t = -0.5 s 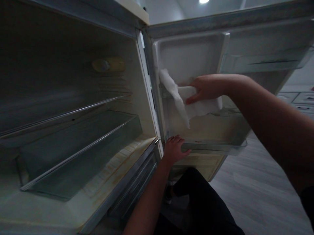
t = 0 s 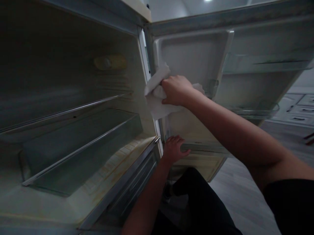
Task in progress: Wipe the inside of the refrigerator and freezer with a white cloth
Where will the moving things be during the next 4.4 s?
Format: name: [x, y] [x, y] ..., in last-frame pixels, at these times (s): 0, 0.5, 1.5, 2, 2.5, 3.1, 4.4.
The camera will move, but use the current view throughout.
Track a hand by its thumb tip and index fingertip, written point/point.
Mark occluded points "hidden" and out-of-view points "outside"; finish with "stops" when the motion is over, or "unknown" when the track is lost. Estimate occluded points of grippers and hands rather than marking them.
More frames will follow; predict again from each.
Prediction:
white cloth: [162, 95] [184, 95] [183, 90] [243, 82] outside [173, 69] [187, 79]
right hand: [162, 102]/[163, 89] [190, 102]/[192, 91] [196, 98]/[188, 84] [271, 70]/[226, 78] [208, 65]/[196, 57] [186, 67]/[182, 57] [187, 84]/[196, 86]

